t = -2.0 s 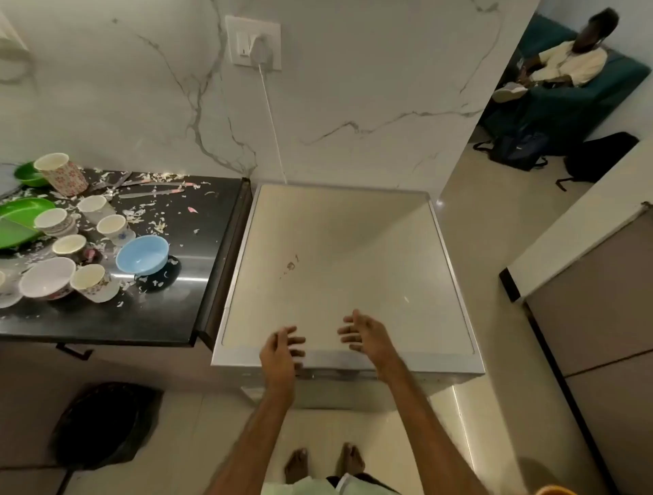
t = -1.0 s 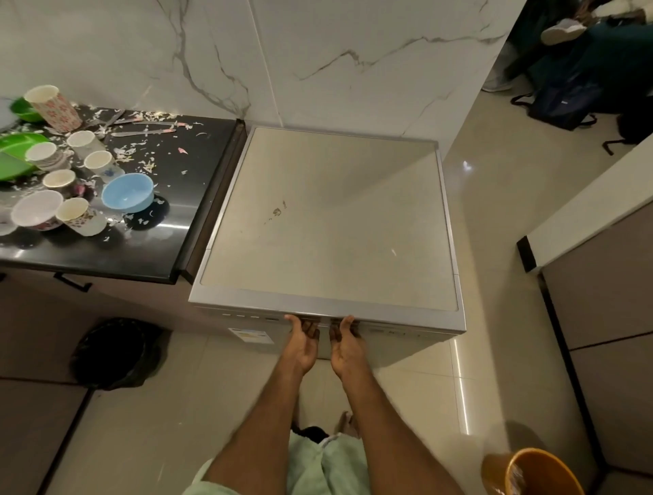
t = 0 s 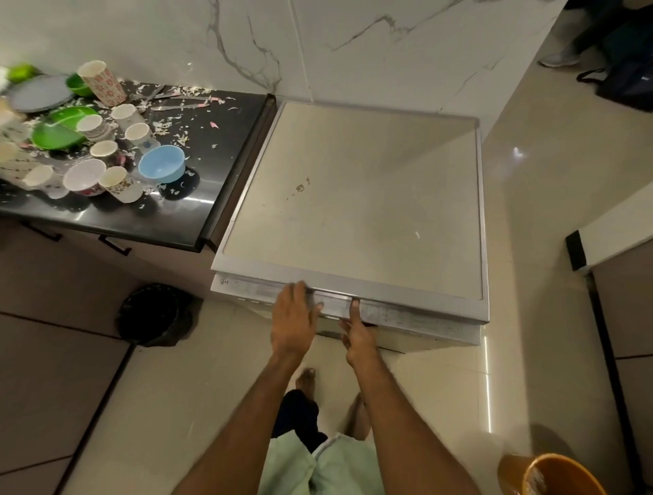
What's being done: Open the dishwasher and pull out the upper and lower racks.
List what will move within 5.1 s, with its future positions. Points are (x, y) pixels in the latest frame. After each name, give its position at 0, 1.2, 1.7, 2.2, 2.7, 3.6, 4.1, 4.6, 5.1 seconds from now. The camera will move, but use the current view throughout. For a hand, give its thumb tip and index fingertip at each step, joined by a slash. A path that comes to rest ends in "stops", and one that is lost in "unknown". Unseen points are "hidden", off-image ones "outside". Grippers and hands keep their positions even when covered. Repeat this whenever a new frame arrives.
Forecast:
silver dishwasher door: (342, 311) (332, 369) (326, 397) (326, 412) (329, 407) (335, 390) (344, 357) stops
left hand: (320, 302)/(304, 289) (308, 372)/(296, 348) (293, 436)/(293, 414) (292, 490)/(294, 454) outside/(297, 475) outside/(303, 471) (316, 429)/(315, 425) (328, 348)/(325, 332) (326, 325)/(320, 308)
right hand: (350, 300)/(351, 309) (326, 374)/(337, 358) (317, 447)/(326, 423) outside/(321, 461) outside/(317, 479) outside/(319, 475) (320, 437)/(322, 429) (344, 352)/(352, 337) (352, 328)/(365, 316)

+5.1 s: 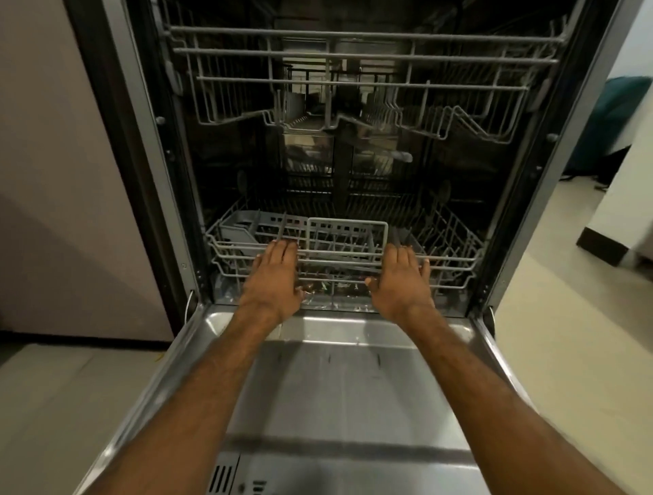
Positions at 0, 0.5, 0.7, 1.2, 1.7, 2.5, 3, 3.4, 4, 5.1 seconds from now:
lower wire dish rack: (345, 237) (345, 252) (345, 256) (332, 328) (331, 391) outside outside (375, 419) stops
upper wire dish rack: (357, 82) (357, 82) (357, 82) (357, 82) (357, 82) (357, 82) (357, 82) (357, 82) (357, 62) (366, 61)
left hand: (306, 284)/(291, 236) (302, 282)/(296, 262) (290, 299)/(287, 289) (226, 389)/(253, 390) unknown
right hand: (368, 275)/(390, 243) (380, 265)/(389, 269) (379, 286)/(395, 302) (444, 409)/(433, 408) unknown

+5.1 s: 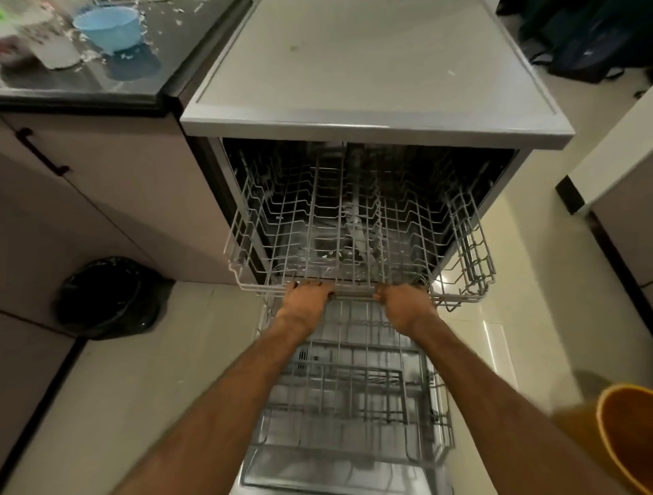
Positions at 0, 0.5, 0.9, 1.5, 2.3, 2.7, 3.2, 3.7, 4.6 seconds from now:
upper wire dish rack: (357, 225) (355, 232) (355, 233) (352, 279) (349, 303) (352, 304) (354, 276) (353, 289) (356, 298)
left hand: (311, 301)/(330, 291) (307, 310)/(326, 303) (317, 317)/(324, 321) (294, 389)/(321, 371) (283, 441)/(307, 431) (292, 439)/(313, 434) (305, 388)/(321, 382) (300, 418)/(318, 408) (313, 458)/(312, 416)
right hand: (390, 301)/(377, 297) (386, 308)/(392, 301) (386, 317)/(396, 312) (388, 394)/(395, 386) (387, 454)/(399, 448) (389, 453)/(401, 440) (392, 396)/(402, 395) (396, 424)/(407, 426) (412, 468)/(411, 407)

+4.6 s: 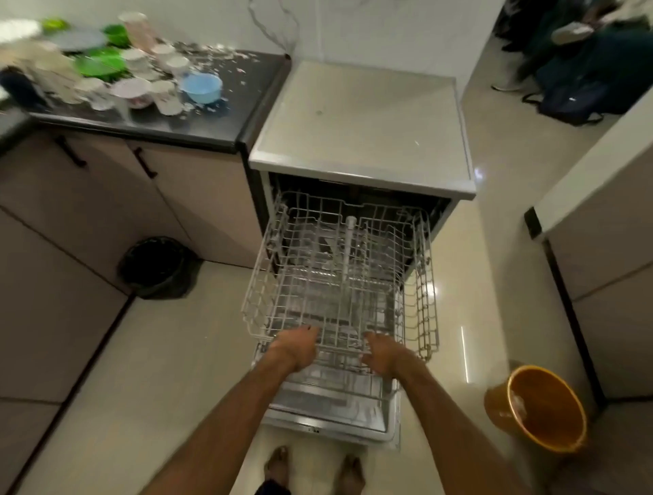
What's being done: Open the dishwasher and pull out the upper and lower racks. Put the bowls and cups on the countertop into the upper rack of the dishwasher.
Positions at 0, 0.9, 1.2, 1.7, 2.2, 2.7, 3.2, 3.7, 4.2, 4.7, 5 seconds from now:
light blue bowl: (202, 88) (202, 88) (202, 88) (202, 88) (202, 88) (207, 86) (195, 74) (217, 75) (279, 127) (338, 218) (386, 270)
left hand: (313, 345)/(313, 331) (41, 225)/(44, 215) outside outside (119, 86)/(121, 86) (156, 95)/(164, 91) (157, 65)/(159, 61) (200, 66)/(209, 79) (281, 119)/(287, 134) (338, 215)/(344, 223) (373, 270)/(386, 273)
right hand: (360, 355)/(365, 333) (108, 223)/(124, 200) (45, 203)/(64, 184) (59, 122)/(74, 112) (155, 83)/(163, 71) (189, 92)/(194, 96) (194, 73)/(195, 77) (228, 82)/(230, 80) (255, 122)/(300, 131) (324, 208)/(361, 233) (374, 263)/(397, 292)

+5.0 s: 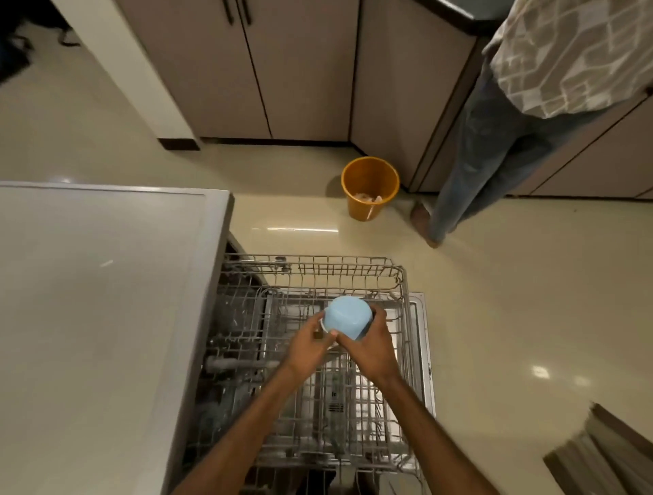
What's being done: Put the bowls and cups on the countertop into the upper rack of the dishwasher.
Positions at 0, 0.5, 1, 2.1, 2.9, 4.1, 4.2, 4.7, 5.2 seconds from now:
light blue bowl: (347, 317) (353, 293) stops
small white patterned cup: hidden hidden hidden hidden outside outside outside (352, 459) (372, 404)
left hand: (337, 334)/(330, 314) (349, 313)/(339, 293) (342, 323)/(331, 294) outside outside outside outside (343, 440)/(350, 449) (345, 408)/(345, 404)
right hand: (331, 334)/(364, 302) (342, 309)/(365, 284) (361, 323)/(387, 293) outside outside outside outside (349, 493)/(362, 438) (360, 405)/(387, 401)

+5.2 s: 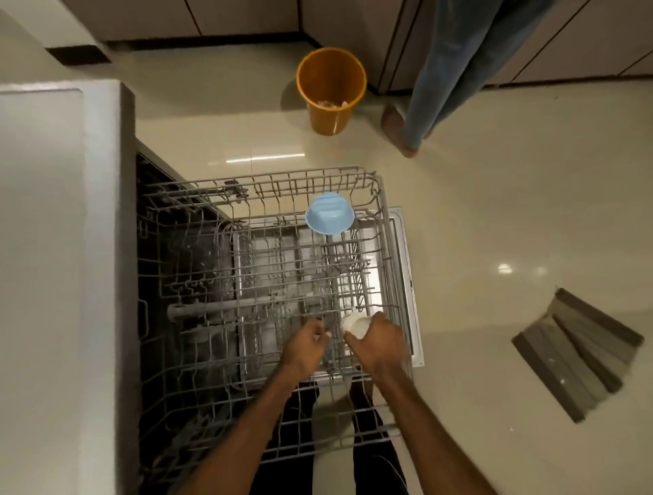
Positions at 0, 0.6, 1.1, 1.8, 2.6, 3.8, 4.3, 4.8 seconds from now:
left hand: (328, 334)/(328, 330) (335, 321)/(337, 317) (345, 328)/(339, 313) (345, 327)/(342, 314) (329, 336)/(322, 324) outside outside outside
right hand: (344, 329)/(372, 321) (336, 324)/(368, 321) (340, 336)/(363, 317) (346, 340)/(364, 320) (354, 348)/(369, 325) outside outside outside

